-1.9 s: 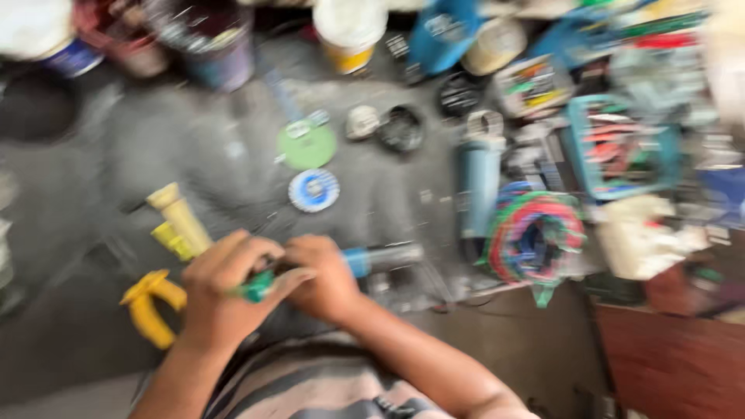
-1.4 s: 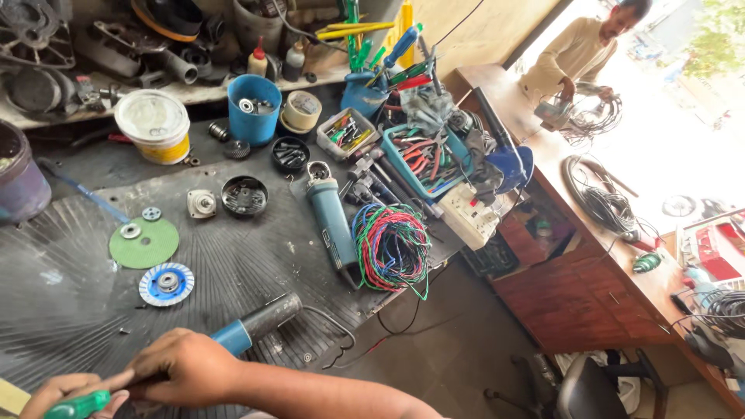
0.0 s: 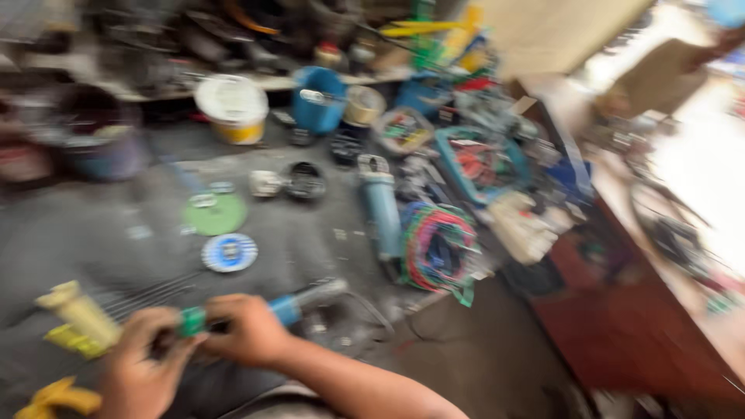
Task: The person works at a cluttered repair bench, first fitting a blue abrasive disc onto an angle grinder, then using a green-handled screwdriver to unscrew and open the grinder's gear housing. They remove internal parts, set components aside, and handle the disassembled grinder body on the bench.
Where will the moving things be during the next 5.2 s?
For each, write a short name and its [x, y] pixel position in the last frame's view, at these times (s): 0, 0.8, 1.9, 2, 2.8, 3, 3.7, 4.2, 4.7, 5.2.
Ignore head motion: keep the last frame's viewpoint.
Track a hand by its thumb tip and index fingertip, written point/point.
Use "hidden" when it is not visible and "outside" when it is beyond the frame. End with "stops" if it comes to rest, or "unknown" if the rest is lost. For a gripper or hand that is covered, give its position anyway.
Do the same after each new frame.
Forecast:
blue angle grinder body: [283, 311] [261, 319] [261, 319] [261, 319] [259, 317] [261, 316] [271, 309] [280, 305] [283, 303] [291, 307]
green-handled screwdriver: [193, 321] [198, 309] [242, 274] [234, 308] hidden hidden hidden hidden hidden hidden
left hand: [204, 329]/[182, 315] [207, 333]/[189, 311] [197, 274]/[194, 260] [193, 271]/[190, 254] [226, 312]/[228, 338] [228, 313]/[230, 339] [221, 410]/outside [266, 403]/[250, 399] [247, 367]/[245, 357] [246, 342]/[244, 333]
right hand: [197, 345]/[203, 327] [205, 333]/[199, 321] [219, 311]/[213, 298] [208, 345]/[204, 334] [214, 352]/[219, 344] [217, 354]/[220, 343] [221, 377]/[204, 356] [227, 383]/[212, 367] [224, 385]/[212, 368] [216, 379]/[203, 350]

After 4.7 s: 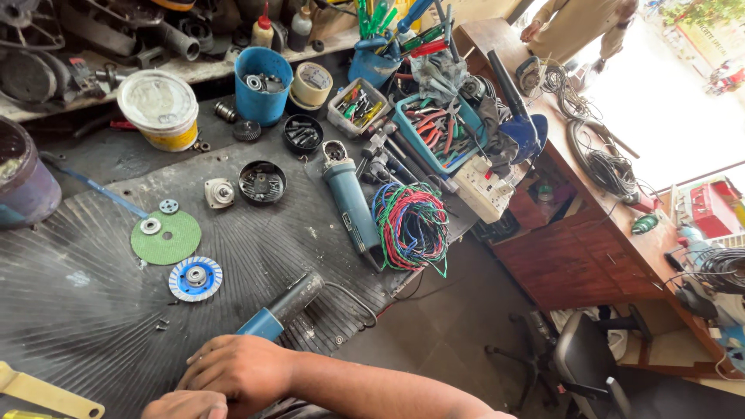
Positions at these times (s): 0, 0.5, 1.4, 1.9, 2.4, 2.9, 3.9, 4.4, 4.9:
blue angle grinder body: [261, 327] [271, 331] [266, 382] [227, 397] outside [212, 403] [223, 407] stops
green-handled screwdriver: hidden hidden [164, 373] [211, 336] [259, 308] [278, 304] [253, 306] [240, 301] [244, 295]
square metal gear housing cover: hidden hidden [224, 335] [260, 327] [258, 328] [255, 329] [251, 331] stops
left hand: [235, 398]/[230, 389] [229, 380]/[224, 369] [198, 348]/[199, 352] [244, 319]/[238, 321] [282, 291]/[252, 250] [248, 409]/[199, 392] [260, 333]/[257, 317] [241, 320]/[242, 303] [245, 312]/[239, 297]
right hand: [213, 418]/[195, 405] [202, 416]/[180, 392] [272, 407]/[303, 369] outside [264, 323]/[243, 301] [281, 298]/[275, 309] [265, 272]/[247, 307] [253, 316]/[239, 293] [244, 317]/[235, 304]

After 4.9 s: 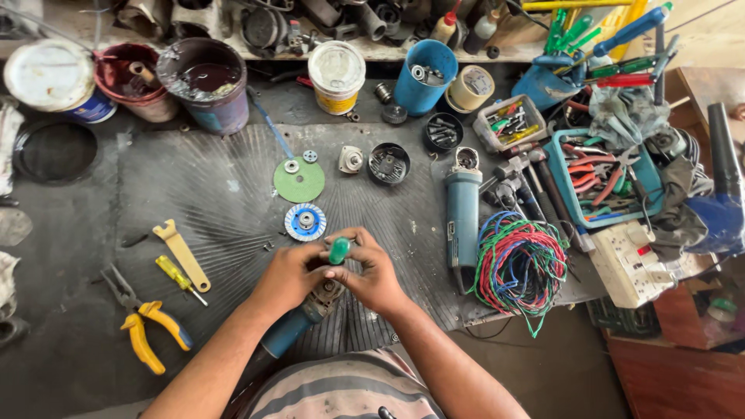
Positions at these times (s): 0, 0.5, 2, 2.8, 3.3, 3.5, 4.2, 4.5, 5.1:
blue angle grinder body: [285, 333] [285, 333] [285, 333] [273, 324] [282, 323] [263, 333] [262, 339] stops
green-handled screwdriver: [338, 254] [355, 259] [400, 231] stops
left hand: [333, 268]/[333, 253] [334, 265]/[330, 255] [318, 258]/[313, 256] [344, 297]/[324, 272] [345, 296]/[328, 272] [343, 298]/[322, 276] stops

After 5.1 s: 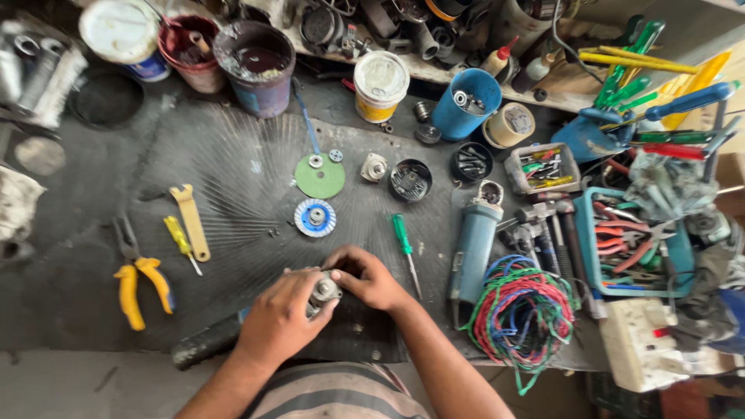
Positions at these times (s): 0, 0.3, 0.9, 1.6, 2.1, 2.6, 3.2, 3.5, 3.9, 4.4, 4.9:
square metal gear housing cover: [325, 290] [325, 290] [325, 291] [326, 291] [326, 291] [285, 231] [245, 208] [222, 218] stops
spindle with bevel gear: hidden hidden hidden hidden hidden [283, 248] [276, 236] [276, 236] [275, 242] [320, 329] [328, 341]
left hand: [333, 302]/[318, 272] [333, 299]/[319, 271] [331, 300]/[318, 274] [331, 299]/[318, 274] [338, 306]/[318, 273] [269, 228]/[285, 227] [248, 199]/[232, 189] [290, 249]/[262, 220] [289, 252]/[270, 225] [315, 358]/[316, 308] [323, 371]/[324, 320]
right hand: [334, 273]/[331, 264] [336, 273]/[329, 268] [332, 276]/[327, 275] [333, 270]/[332, 273] [361, 238]/[354, 243] [344, 240]/[349, 237] [346, 248]/[347, 237] [353, 264]/[357, 248] [346, 269]/[350, 252] [331, 352]/[327, 316] [339, 360]/[336, 327]

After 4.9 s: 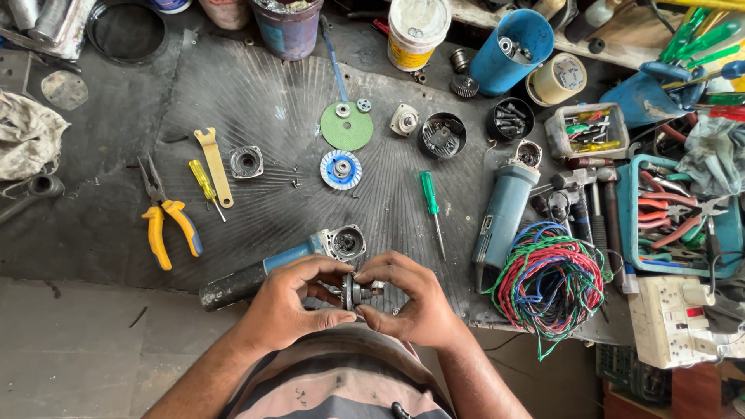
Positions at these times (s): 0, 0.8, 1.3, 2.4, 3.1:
blue angle grinder body: [285, 258] [285, 258] [285, 258] [291, 229] [292, 233]
spindle with bevel gear: [353, 291] [352, 278] [278, 144] [279, 225] [294, 180]
left hand: [348, 320]/[349, 271] [348, 301]/[346, 255] [292, 156]/[271, 130] [284, 242]/[267, 212] [306, 288]/[280, 231]
right hand: [364, 311]/[362, 278] [364, 298]/[364, 259] [379, 265]/[384, 236] [348, 285]/[365, 243] [347, 299]/[372, 260]

